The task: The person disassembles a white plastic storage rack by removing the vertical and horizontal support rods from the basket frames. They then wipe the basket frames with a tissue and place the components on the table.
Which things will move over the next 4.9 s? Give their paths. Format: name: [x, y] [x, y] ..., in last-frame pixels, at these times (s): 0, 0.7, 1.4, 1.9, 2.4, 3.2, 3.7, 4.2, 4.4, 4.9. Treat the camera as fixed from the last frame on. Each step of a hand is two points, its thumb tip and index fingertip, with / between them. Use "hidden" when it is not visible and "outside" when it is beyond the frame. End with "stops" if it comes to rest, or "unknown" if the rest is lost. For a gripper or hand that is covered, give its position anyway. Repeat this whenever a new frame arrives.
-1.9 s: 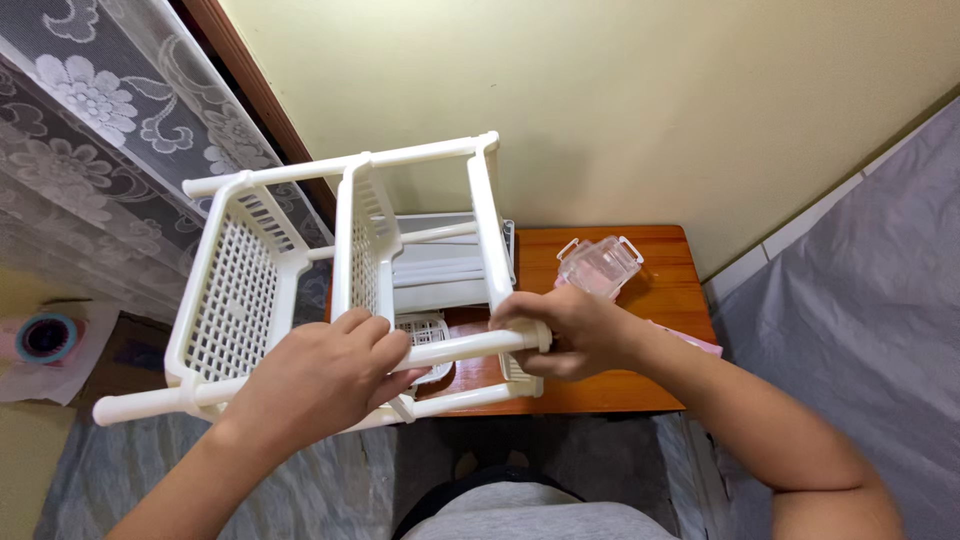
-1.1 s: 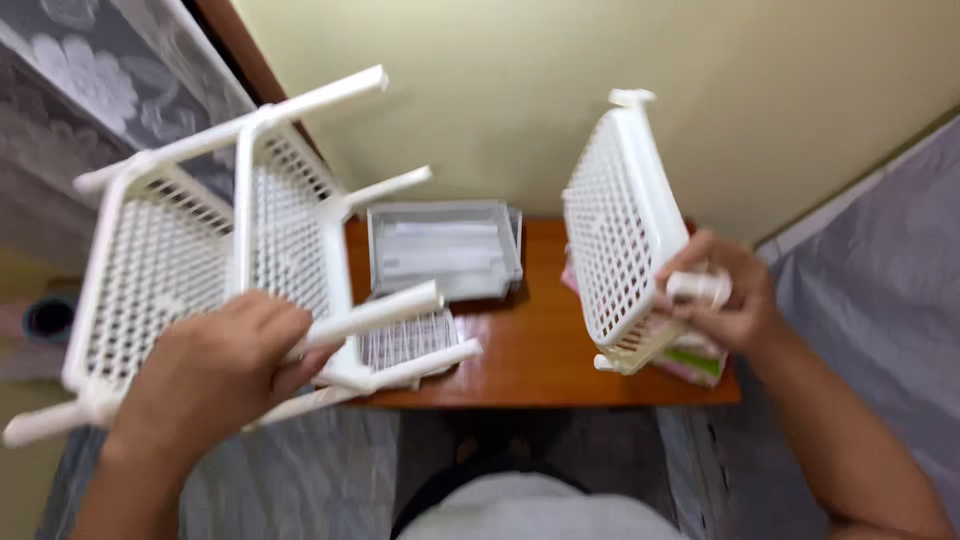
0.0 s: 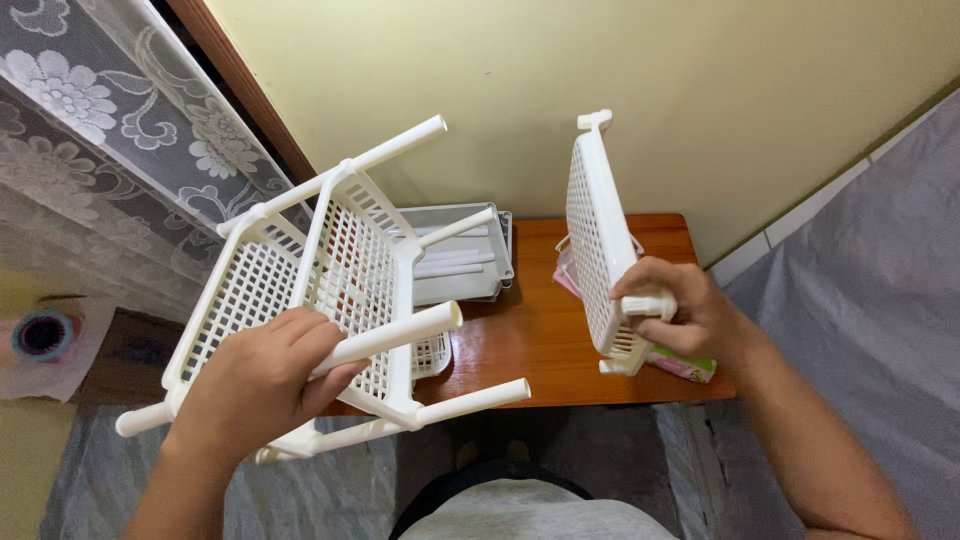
white plastic storage rack: [307, 293] [281, 308] [300, 323] [297, 327] [306, 325] [340, 290] [349, 287] [347, 291] [337, 283] [319, 274]
white perforated basket tray: [605, 247] [567, 338] [524, 355] [532, 346] [530, 347] [492, 356] stops
white plastic support rod: [393, 334] [277, 333] [324, 330] [331, 338] [338, 336] [418, 293] [418, 278] [438, 272] [443, 268] [460, 249]
white plastic support rod: [474, 401] [436, 371] [452, 389] [454, 395] [460, 395] [493, 373] [489, 375] [489, 374] [486, 368] [491, 361]
white plastic support rod: [456, 228] [405, 200] [430, 224] [429, 235] [437, 236] [465, 223] [478, 215] [484, 224] [464, 221] [449, 205]
white plastic support rod: [399, 144] [300, 133] [345, 153] [349, 164] [361, 165] [400, 149] [416, 130] [433, 140] [415, 135] [395, 113]
left hand: [356, 367]/[323, 357] [272, 358]/[248, 362] [306, 365]/[281, 361] [309, 371]/[291, 367] [319, 370]/[297, 366] [392, 331]/[357, 329] [403, 340]/[357, 295] [402, 350]/[328, 334] [410, 342]/[339, 329] [419, 335]/[346, 322]
right hand: [635, 329]/[614, 301] [632, 422]/[624, 411] [598, 397]/[591, 391] [599, 385]/[592, 381] [593, 383]/[584, 375] [507, 407]/[500, 344] [500, 366]/[525, 357] [492, 379]/[522, 357] [490, 375]/[510, 346] [465, 323]/[455, 260]

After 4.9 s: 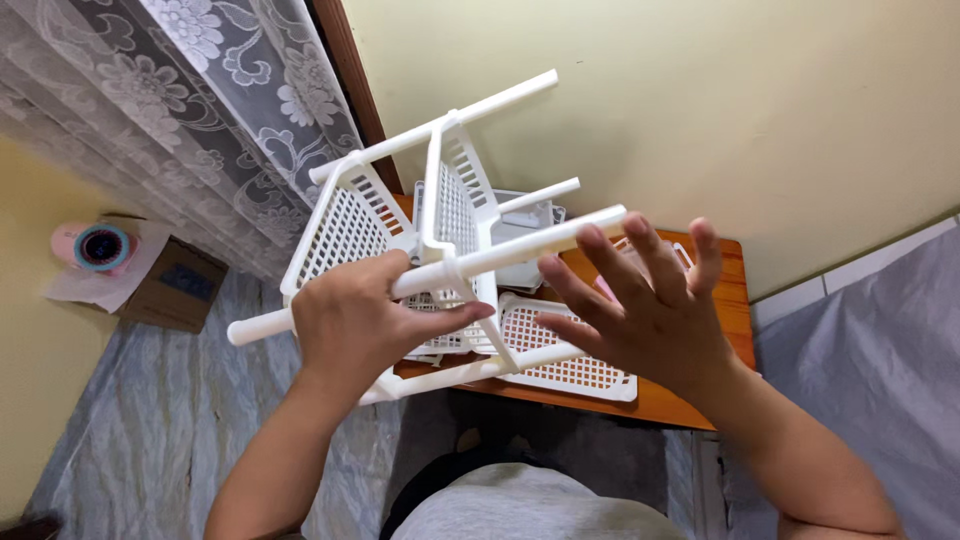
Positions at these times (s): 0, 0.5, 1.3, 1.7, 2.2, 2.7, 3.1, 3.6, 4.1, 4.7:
white plastic storage rack: [402, 240] [411, 258] [415, 241] [425, 228] [374, 219] [387, 242] [388, 242] [394, 242] [402, 251] [492, 227]
white plastic support rod: [540, 240] [526, 280] [542, 311] [546, 314] [603, 270] [572, 346] [566, 370] hidden hidden [581, 369]
white plastic support rod: [552, 354] [550, 389] [605, 388] [630, 384] [593, 337] [579, 342] [578, 341] [564, 362] [616, 369] [637, 305]
white plastic support rod: [538, 195] [527, 251] [538, 226] [553, 211] [511, 187] [513, 214] [512, 215] [522, 226] [554, 237] hidden
white plastic support rod: [507, 98] [526, 160] [551, 145] [570, 127] [492, 93] [492, 130] [494, 131] [505, 135] [548, 122] [613, 213]
left hand: [488, 316]/[417, 291] [508, 335]/[425, 309] [500, 345]/[419, 321] [493, 339]/[420, 308] [442, 299]/[365, 289] [444, 315]/[369, 304] [445, 317]/[384, 298] [461, 317]/[380, 300] [457, 221]/[366, 181] [573, 214]/[517, 134]
right hand: [534, 312]/[542, 249] [524, 298]/[573, 279] [524, 329]/[562, 314] [554, 320]/[582, 334] [611, 274]/[631, 305] [570, 353]/[574, 342] [567, 371]/[575, 353] [510, 387]/[499, 344] [522, 348]/[522, 316] [574, 324]/[601, 304]

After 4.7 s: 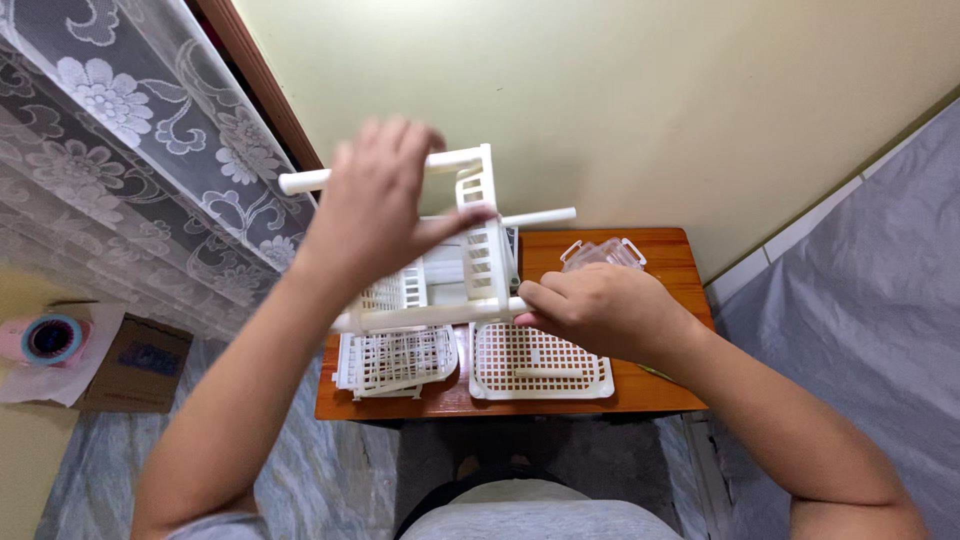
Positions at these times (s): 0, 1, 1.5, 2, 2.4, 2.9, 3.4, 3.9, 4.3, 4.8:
white plastic storage rack: [427, 247] [411, 274] [400, 266] [360, 262] [351, 261] [349, 265] [369, 264] [396, 293] [414, 259] [404, 265]
white plastic support rod: [525, 305] [490, 188] [480, 216] [552, 235] [554, 293] [544, 339] [563, 319] stops
white plastic support rod: hidden [528, 368] [514, 332] [500, 298] [503, 307] [504, 318] [501, 358] [516, 396] [526, 358] [517, 339]
white plastic support rod: [538, 218] [525, 277] [510, 241] [479, 212] [478, 223] [479, 235] [506, 259] [530, 312] [526, 339] [521, 371]
left hand: [498, 224]/[436, 156] [498, 353]/[445, 336] [480, 354]/[436, 343] [451, 323]/[401, 322] [450, 322]/[390, 322] [448, 323]/[385, 324] [456, 310]/[396, 298] [455, 209]/[385, 166] [517, 421]/[471, 351] [499, 366]/[456, 345]
right hand: [519, 328]/[542, 305] [510, 348]/[549, 327] [505, 345]/[536, 332] [561, 276]/[582, 292] [565, 320]/[554, 300] [549, 334]/[546, 321] [482, 374]/[497, 359] [504, 418]/[525, 395] [514, 375]/[532, 360] [503, 356]/[524, 341]

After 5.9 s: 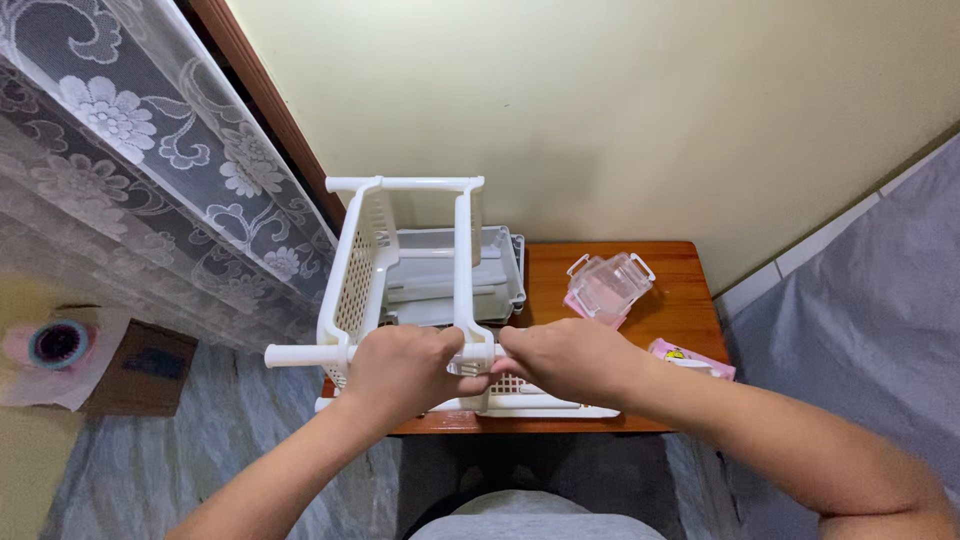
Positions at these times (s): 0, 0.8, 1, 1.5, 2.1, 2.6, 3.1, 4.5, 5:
white plastic storage rack: [405, 285] [372, 282] [376, 285] [373, 296] [383, 306] [412, 306] [405, 308] [366, 304] [362, 318]
white plastic support rod: [510, 353] [573, 304] [557, 318] [542, 351] hidden hidden hidden [554, 358] [554, 358]
white plastic support rod: [533, 402] [518, 377] [520, 382] [518, 391] [509, 410] [524, 384] [513, 333] [553, 299] [548, 338]
left hand: [491, 383]/[441, 360] [463, 360]/[395, 355] [462, 362]/[396, 354] [460, 368]/[397, 360] [472, 355]/[399, 340] [475, 329]/[405, 233] [498, 376]/[442, 344] [445, 354]/[382, 344] [434, 356]/[374, 348]
right hand: [500, 370]/[524, 353] [561, 307]/[570, 316] [564, 327]/[550, 317] [549, 354]/[542, 344] [489, 453]/[496, 416] [496, 408]/[526, 385] [497, 343]/[517, 343] [553, 308]/[548, 303] [553, 342]/[546, 331]

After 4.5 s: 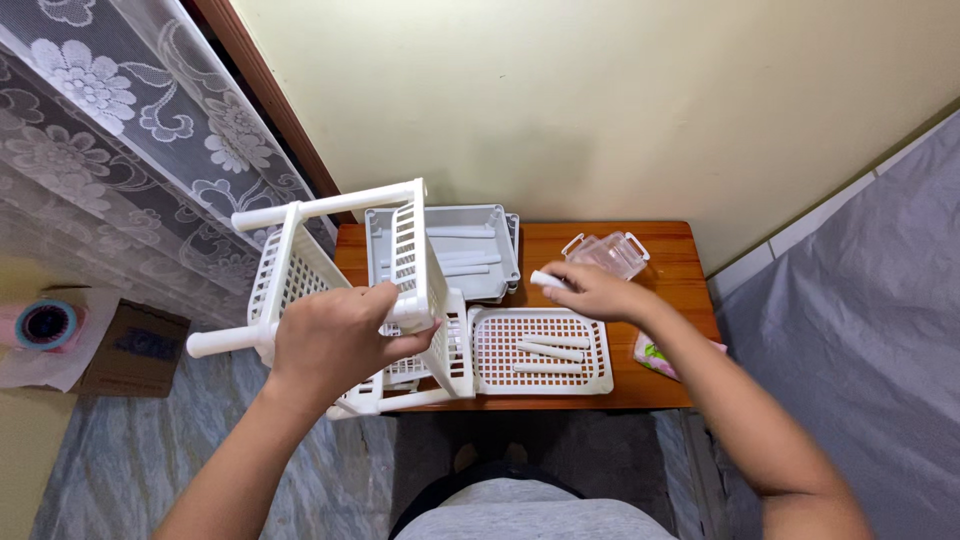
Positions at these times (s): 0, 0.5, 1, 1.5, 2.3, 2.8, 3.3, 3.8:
white plastic storage rack: [357, 285] [353, 299] [361, 301] [387, 317] [429, 309] [432, 297] [428, 304] [438, 306]
white plastic support rod: [549, 280] [544, 321] [539, 325] [563, 334] hidden hidden hidden hidden
left hand: [439, 336]/[374, 327] [427, 338]/[366, 331] [436, 334]/[369, 332] [463, 359]/[406, 326] [443, 343]/[414, 333] [454, 375]/[414, 369] [450, 370]/[416, 361] [455, 387]/[413, 374]
right hand: [549, 290]/[543, 285] [549, 325]/[542, 314] [546, 326]/[541, 313] [472, 404]/[466, 315] [499, 325]/[505, 306] [518, 333]/[526, 266] [505, 372]/[481, 291] [517, 373]/[496, 350]

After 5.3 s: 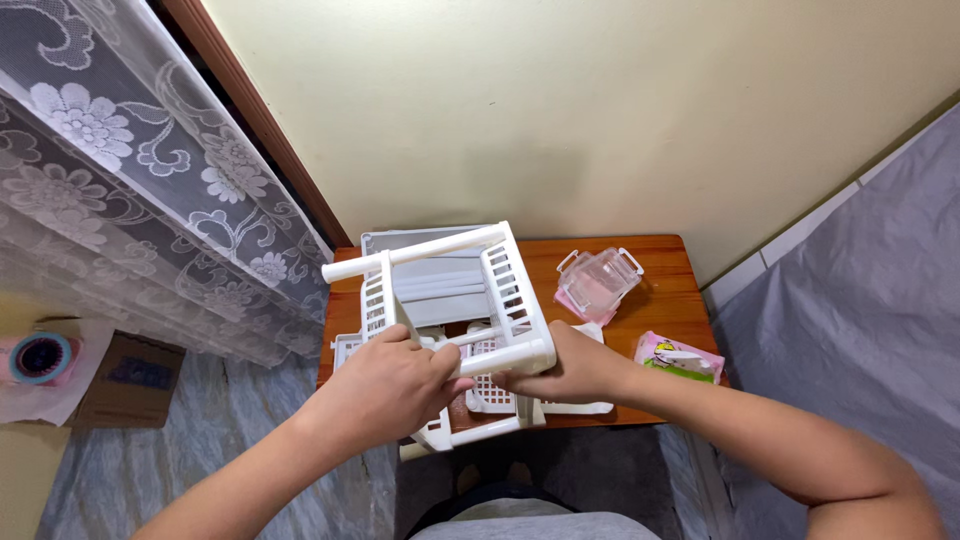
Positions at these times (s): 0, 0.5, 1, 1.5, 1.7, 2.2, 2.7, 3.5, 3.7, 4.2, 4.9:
white plastic storage rack: [450, 330] [458, 339] [452, 327] [449, 313] [449, 317] [452, 325] [459, 343] [462, 351] stops
left hand: [468, 385]/[431, 379] [473, 401]/[431, 392] [471, 396]/[432, 386] [454, 402]/[412, 390] [456, 404]/[415, 389] [472, 400]/[475, 317] [473, 317]/[428, 320] [470, 363]/[434, 359] [470, 369]/[435, 362] [472, 380]/[430, 373] [479, 372]/[441, 367]
right hand: [508, 388]/[500, 369] [526, 393]/[511, 377] [535, 384]/[516, 375] [569, 371]/[561, 373] [568, 373]/[557, 372] [567, 395]/[545, 377] [567, 398]/[541, 362] [543, 365]/[529, 349] [540, 373]/[515, 360] [552, 388]/[524, 370] [536, 381]/[528, 316]

